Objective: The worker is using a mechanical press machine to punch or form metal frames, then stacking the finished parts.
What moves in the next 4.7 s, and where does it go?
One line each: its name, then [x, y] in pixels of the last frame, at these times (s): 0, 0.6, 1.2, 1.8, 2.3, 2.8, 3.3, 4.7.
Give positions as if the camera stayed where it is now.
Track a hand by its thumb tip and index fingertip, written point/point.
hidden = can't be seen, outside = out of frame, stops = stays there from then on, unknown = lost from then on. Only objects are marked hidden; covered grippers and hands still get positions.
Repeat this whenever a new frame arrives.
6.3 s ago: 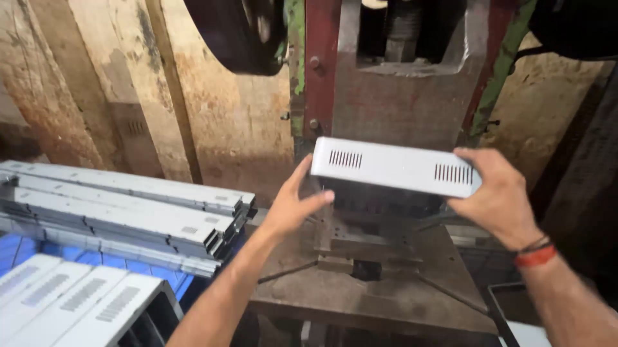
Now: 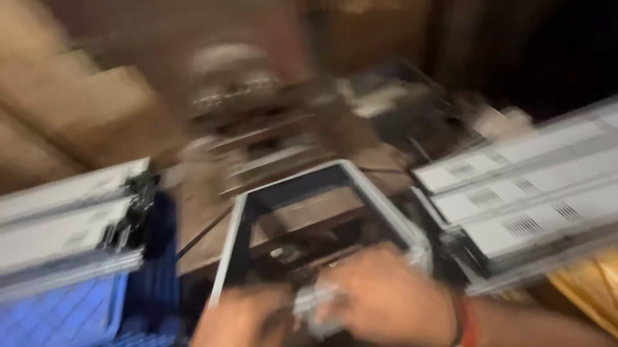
grey rectangular metal frame with vent slots: [314, 246] [243, 92] [250, 155] [262, 148] [261, 145] [260, 143] [259, 143] [270, 153]
left hand: outside/[282, 328] [182, 31]/[159, 5] [233, 167]/[220, 150] [255, 168]/[246, 156] [256, 159]/[202, 170] [256, 157]/[203, 169] [256, 156]/[202, 168] [207, 165]/[212, 159]
right hand: [320, 317]/[325, 302] [229, 20]/[259, 6] [248, 160]/[249, 136] [265, 164]/[266, 149] [266, 153]/[320, 125] [266, 154]/[318, 126] [264, 153]/[316, 126] [323, 126]/[320, 123]

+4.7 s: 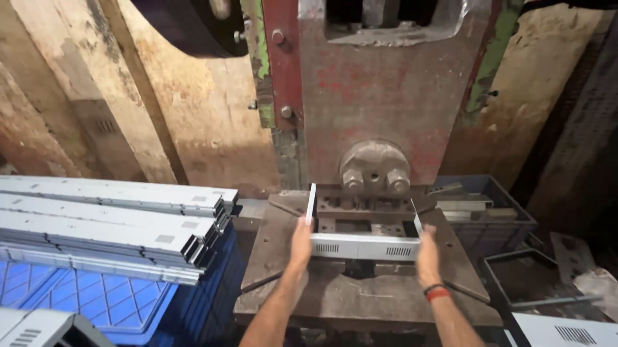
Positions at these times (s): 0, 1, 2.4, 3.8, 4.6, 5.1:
grey rectangular metal frame with vent slots: [365, 233] [351, 187] [336, 321] [364, 234] [355, 219] [353, 221]
left hand: [307, 221]/[310, 216] [282, 174]/[269, 157] outside/[263, 282] [344, 246]/[298, 230] [354, 231]/[295, 225] [352, 231]/[295, 225]
right hand: [430, 230]/[424, 224] [408, 199]/[423, 150] [449, 324]/[430, 261] [389, 246]/[426, 232] [364, 231]/[414, 220] [362, 231]/[410, 218]

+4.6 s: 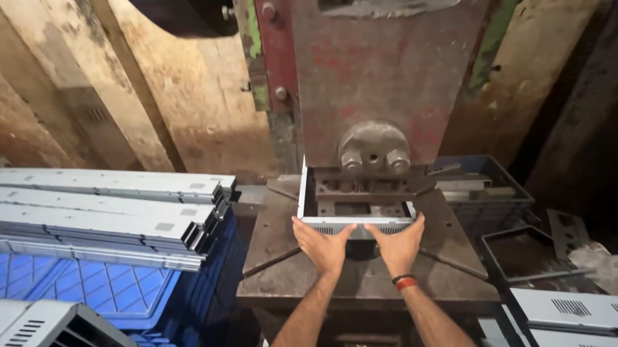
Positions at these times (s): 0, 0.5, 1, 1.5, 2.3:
grey rectangular metal frame with vent slots: [357, 212] [355, 214] [355, 214] [359, 221] [361, 234]
left hand: [356, 225]/[292, 219] [354, 225]/[292, 220] [355, 225]/[293, 218] [292, 211]/[289, 205] [298, 221]/[300, 201]
right hand: [367, 225]/[421, 212] [364, 225]/[416, 210] [366, 224]/[416, 211] [428, 220]/[422, 214] [409, 274]/[421, 231]

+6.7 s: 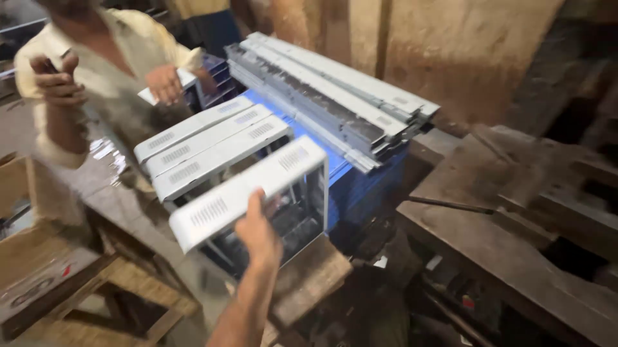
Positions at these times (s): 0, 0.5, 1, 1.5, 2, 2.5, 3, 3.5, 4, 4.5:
grey rectangular metal frame with vent slots: [259, 212] [443, 321] [535, 334] [541, 343] outside outside [611, 220] outside [615, 202] [606, 204]

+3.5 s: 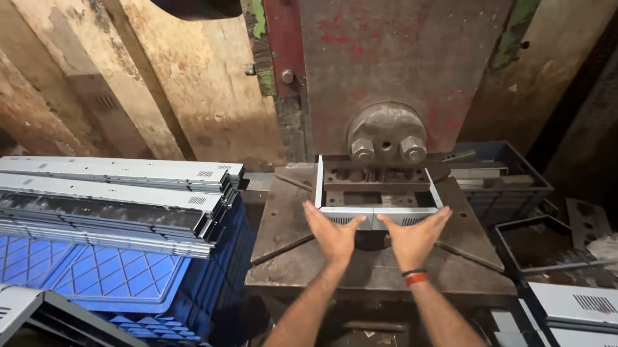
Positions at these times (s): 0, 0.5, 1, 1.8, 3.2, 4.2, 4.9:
grey rectangular metal frame with vent slots: [377, 202] [375, 199] [371, 204] [373, 203] [377, 209] [352, 297] [412, 185]
left hand: [364, 215]/[311, 197] [361, 215]/[308, 205] [364, 214]/[305, 206] [366, 208]/[307, 201] [295, 182]/[303, 170] outside/[356, 297] [297, 224]/[312, 140]
right hand: [380, 213]/[449, 205] [372, 214]/[441, 210] [372, 214]/[440, 210] [374, 208]/[441, 205] [426, 236]/[449, 187] [457, 313]/[440, 214] [518, 219]/[506, 136]

